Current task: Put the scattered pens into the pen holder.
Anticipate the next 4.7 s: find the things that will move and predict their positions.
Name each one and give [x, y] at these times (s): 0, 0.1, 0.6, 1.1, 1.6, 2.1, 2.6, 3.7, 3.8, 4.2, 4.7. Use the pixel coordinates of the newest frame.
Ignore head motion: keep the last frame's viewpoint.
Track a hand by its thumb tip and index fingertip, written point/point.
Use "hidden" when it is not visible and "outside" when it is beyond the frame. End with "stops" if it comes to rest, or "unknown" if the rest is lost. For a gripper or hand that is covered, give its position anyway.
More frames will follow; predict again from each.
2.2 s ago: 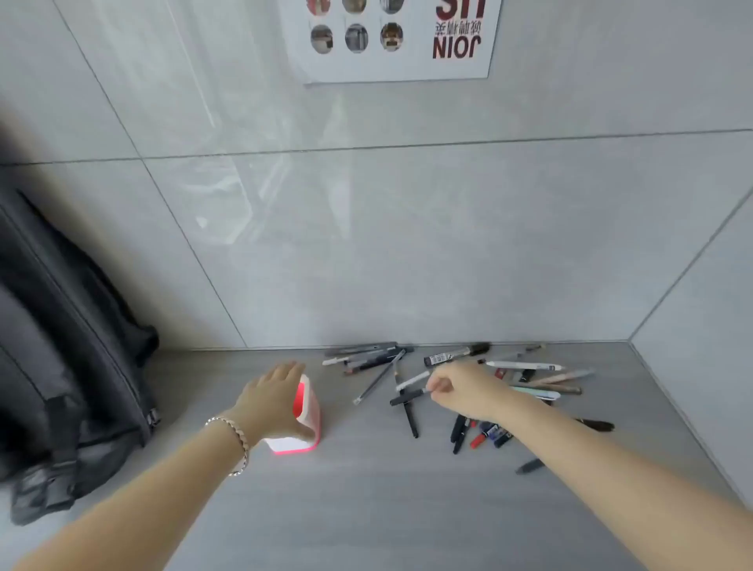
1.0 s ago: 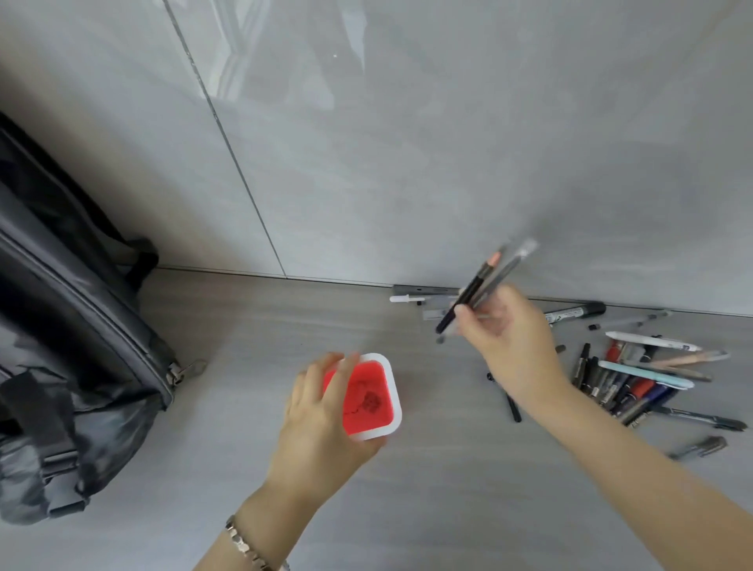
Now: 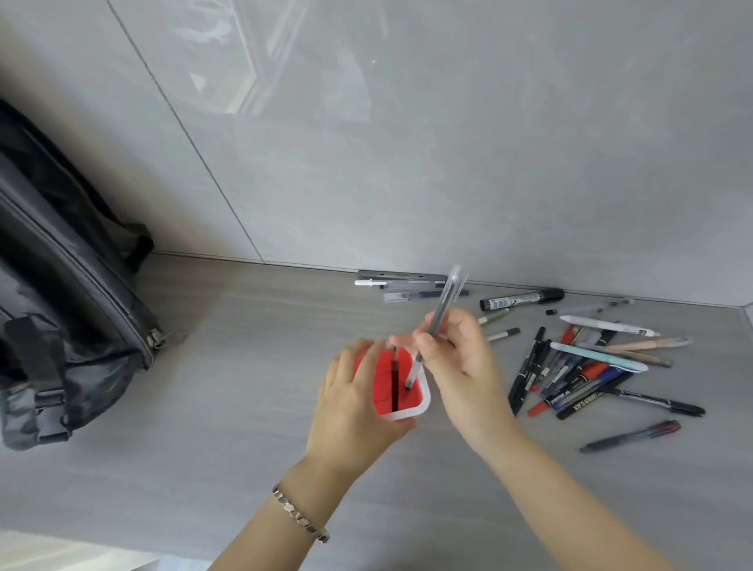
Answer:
white and pink pen holder: [395, 384] [389, 380] [361, 351] [356, 351] [355, 352] [357, 357] [468, 363] [531, 345] [526, 353] [544, 355] [523, 389]
black pencil and clear pen: [424, 341] [399, 346] [359, 342] [354, 340] [354, 342] [354, 339] [446, 354] [520, 328] [515, 335] [535, 340] hidden
white pen and translucent blue pen: [406, 290] [406, 290] [406, 290] [414, 301] [426, 326] [382, 310] [472, 344] [538, 338] [532, 347] [553, 348] [533, 376]
pair of gray pens: [400, 276] [400, 276] [400, 276] [400, 276] [400, 276] [400, 276] [400, 276] [400, 276] [395, 281] [374, 314] [466, 293]
left hand: [419, 418]/[389, 340] [415, 415]/[379, 336] [380, 387]/[347, 313] [375, 386]/[339, 312] [379, 384]/[338, 314] [364, 391]/[333, 316] [469, 418]/[451, 303] [389, 267]/[397, 260] [400, 299]/[409, 292] [387, 314]/[396, 297] [521, 279]/[541, 207]
right hand: [413, 337]/[414, 328] [393, 348]/[395, 328] [413, 298]/[390, 280] [446, 343]/[427, 321] [434, 320]/[434, 314] [366, 310]/[360, 273] [458, 425]/[467, 319] [507, 397]/[545, 319] [506, 407]/[549, 323] [516, 402]/[558, 330] [499, 437]/[543, 355]

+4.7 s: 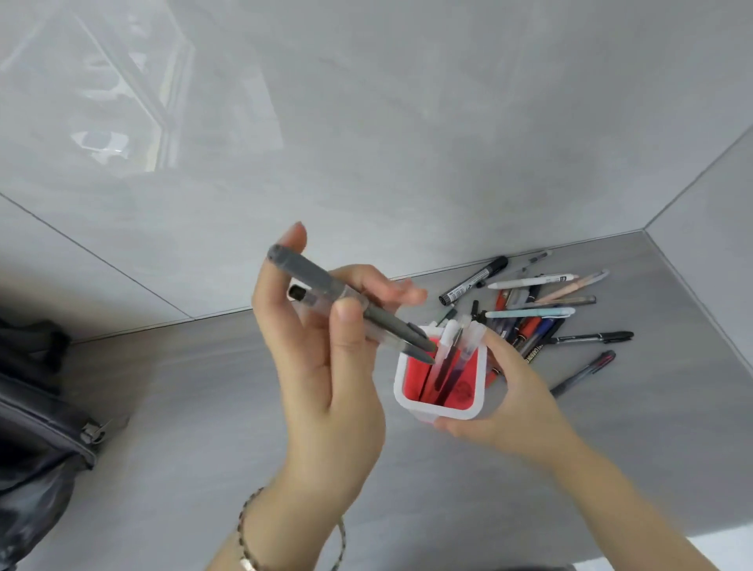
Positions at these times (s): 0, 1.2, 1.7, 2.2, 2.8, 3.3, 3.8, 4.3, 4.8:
white and pink pen holder: [440, 377] [567, 389] [472, 401] [491, 431] [523, 430] [541, 416] [644, 390] [570, 393] [483, 412]
pair of gray pens: [351, 306] [548, 357] [442, 367] [466, 373] [507, 380] hidden hidden hidden hidden
green-capped pen and black-capped pen: hidden [450, 319] [423, 411] [478, 438] [508, 425] [541, 421] [647, 359] [559, 374] hidden
black pencil: [397, 362] [397, 362] [397, 362] [397, 362] [381, 374] [504, 397] [597, 370] [529, 386] [499, 398]
pair of slim black markers: [477, 333] [477, 333] [477, 333] [477, 333] [477, 333] [477, 333] [476, 341] [392, 363] [429, 359]
left hand: [352, 294]/[326, 229] [433, 342]/[425, 329] [405, 394]/[405, 405] [461, 418]/[465, 383] [370, 348]/[369, 345] [516, 393]/[515, 380] [482, 361]/[463, 352] [391, 394]/[401, 394] [455, 402]/[468, 382]
right hand: [433, 429]/[446, 341] [541, 435]/[585, 361] [461, 459]/[469, 357] [461, 486]/[479, 388] [506, 478]/[538, 408] [511, 468]/[547, 382] [622, 424]/[664, 353] [537, 436]/[573, 354] [456, 458]/[483, 384]

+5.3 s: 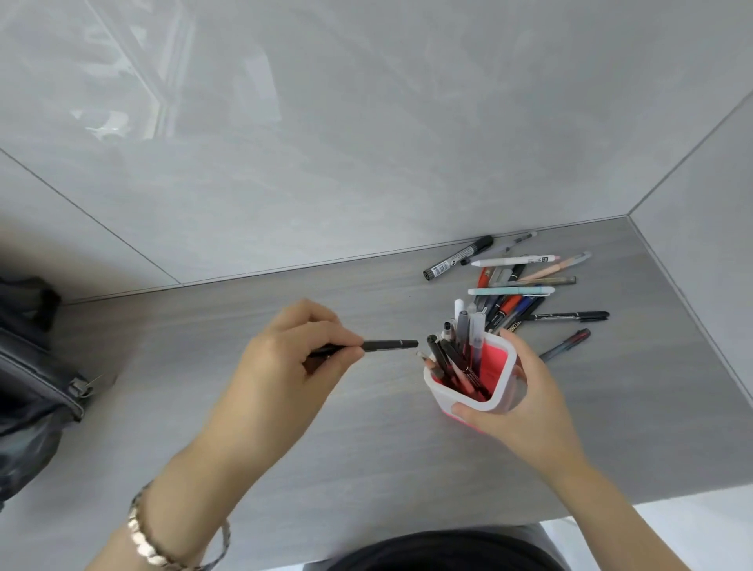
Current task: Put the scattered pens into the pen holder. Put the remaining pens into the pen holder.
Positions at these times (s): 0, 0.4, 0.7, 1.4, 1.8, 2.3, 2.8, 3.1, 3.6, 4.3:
white and pink pen holder: [471, 377] [461, 396] [466, 387] [465, 403] [428, 373] [421, 371] [425, 374] [410, 370] [486, 381] [500, 379]
pair of slim black markers: [371, 346] [423, 389] [452, 390] [450, 408] [415, 378] [410, 375] [409, 379] [388, 373] hidden hidden
multicolor pen and black marker: [567, 331] [567, 331] [567, 331] [567, 331] [558, 349] [582, 324] [499, 306] [472, 337] [515, 356] [510, 368]
black marker and blue pen: [521, 313] [521, 313] [521, 313] [521, 313] [521, 313] [521, 313] [521, 313] [521, 313] [521, 313] [557, 373]
left hand: [362, 345]/[374, 347] [445, 325]/[448, 294] [451, 358]/[465, 330] [474, 459]/[469, 358] [445, 420]/[426, 346] [433, 416]/[413, 335] [440, 418]/[417, 346] [426, 410]/[409, 350] [521, 426]/[488, 345] [532, 419]/[479, 347]
right hand: [448, 415]/[480, 344] [439, 447]/[468, 345] [440, 440]/[472, 350] [477, 472]/[473, 343] [553, 349]/[581, 339] [582, 306]/[586, 315] [495, 294]/[506, 261] [471, 325]/[493, 277] [495, 357]/[485, 324] [568, 357]/[572, 343]

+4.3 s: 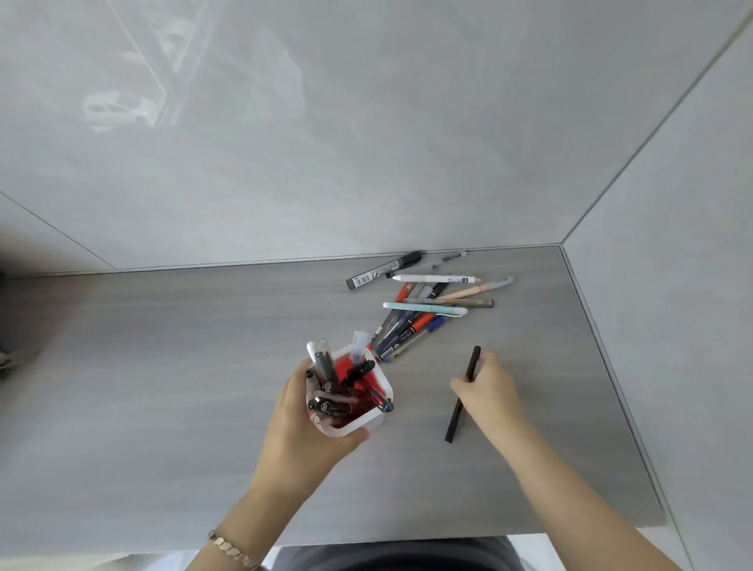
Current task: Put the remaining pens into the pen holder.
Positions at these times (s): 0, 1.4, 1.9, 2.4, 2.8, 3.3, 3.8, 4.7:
white and pink pen holder: [351, 393] [344, 406] [347, 401] [361, 398] [360, 383] [315, 372] stops
multicolor pen and black marker: [365, 384] hidden hidden hidden [368, 365] [322, 354] [321, 358] hidden
black marker and blue pen: [464, 394] [322, 359] [330, 348] [341, 380] [342, 378] [296, 366] [299, 371] [282, 378]
mint pen and olive pen: [433, 306] [433, 306] [433, 306] [433, 306] [433, 306] [418, 322] [433, 295] [347, 364]
left hand: [376, 436]/[335, 359] [372, 443]/[351, 363] [381, 433]/[363, 360] [384, 431]/[363, 354] [373, 427]/[354, 353] [330, 416]/[304, 346] [330, 416]/[301, 344] [331, 410]/[302, 342]
right hand: [462, 380]/[473, 367] [369, 343]/[358, 325] [358, 341]/[347, 323] [375, 378]/[359, 367] [396, 294]/[388, 263] [439, 327]/[435, 306] [459, 317]/[463, 323] [353, 351]/[363, 362]

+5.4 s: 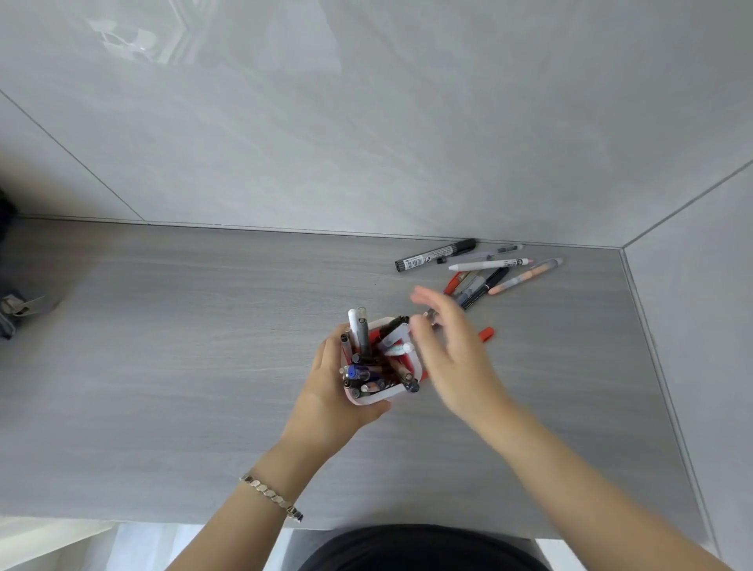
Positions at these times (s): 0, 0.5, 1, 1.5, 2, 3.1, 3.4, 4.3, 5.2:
red marker and black marker: [482, 337] [473, 379] [488, 301] [522, 316] [440, 321] [388, 366] [399, 372] [402, 375] [409, 387]
translucent navy pen and gray pen: [464, 292] [464, 292] [464, 292] [464, 292] [464, 292] [464, 292] [464, 292] [458, 339] [409, 374]
left hand: [390, 404]/[364, 326] [389, 405]/[368, 331] [390, 405]/[369, 329] [390, 407]/[369, 327] [391, 404]/[370, 328] [399, 404]/[365, 325] [386, 407]/[364, 326] [395, 409]/[368, 323] [405, 403]/[368, 304]
right hand: [408, 319]/[406, 291] [475, 347]/[478, 336] [492, 274]/[520, 246] [519, 267]/[530, 228] [448, 260]/[457, 237] [379, 368]/[373, 332] [465, 296]/[467, 265] [481, 344]/[479, 335] [421, 353]/[441, 381]

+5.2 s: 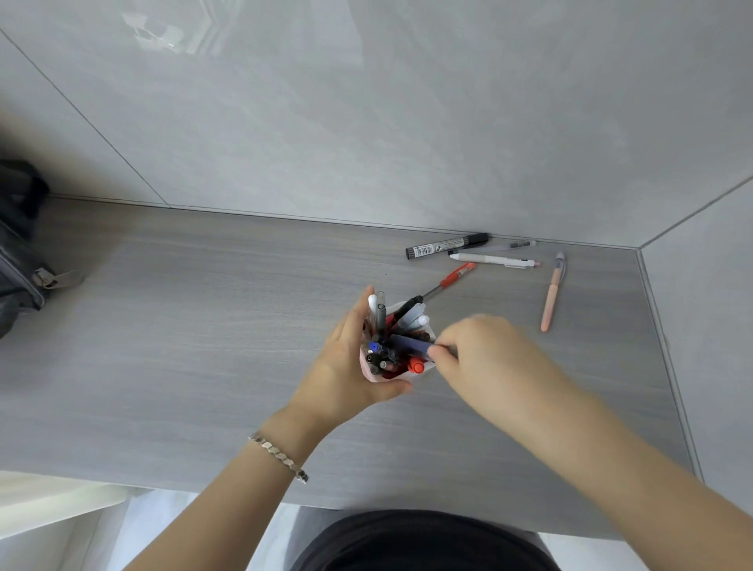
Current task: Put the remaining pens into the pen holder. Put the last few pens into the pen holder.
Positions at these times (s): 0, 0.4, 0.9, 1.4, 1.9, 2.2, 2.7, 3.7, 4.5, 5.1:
white and pink pen holder: [397, 344] [393, 349] [381, 354] [455, 348] [663, 342] [693, 328] [682, 334] [500, 377] [506, 380] [540, 327]
black marker and blue pen: [375, 348] [381, 358] [384, 357] [427, 339] [640, 312] [672, 295] [663, 301] [500, 358] hidden hidden
red marker and black marker: [414, 365] [422, 363] [446, 364] [476, 366] [669, 360] [695, 341] [684, 346] [495, 397] [493, 397] [540, 344]
translucent navy pen and gray pen: [414, 345] [403, 331] [397, 328] [477, 315] hidden hidden hidden hidden hidden hidden
red pen and peach pen: [500, 287] [500, 287] [500, 287] [500, 287] [500, 287] [595, 266] [617, 270] [503, 347] [547, 303] [570, 279]
left hand: [410, 388]/[379, 288] [407, 388]/[374, 300] [414, 388]/[385, 320] [452, 396]/[449, 314] [469, 289]/[452, 264] [513, 297]/[505, 292] [551, 298]/[545, 301] [472, 355]/[491, 346] [514, 365]/[522, 310] [491, 255]/[499, 238]
right hand: [428, 338]/[446, 365] [410, 286]/[403, 289] [397, 332]/[394, 306] [458, 410]/[482, 299] [627, 375]/[686, 311] [648, 353]/[720, 296] [640, 362]/[699, 313] [462, 410]/[503, 345] [463, 405]/[503, 343] [516, 351]/[547, 317]

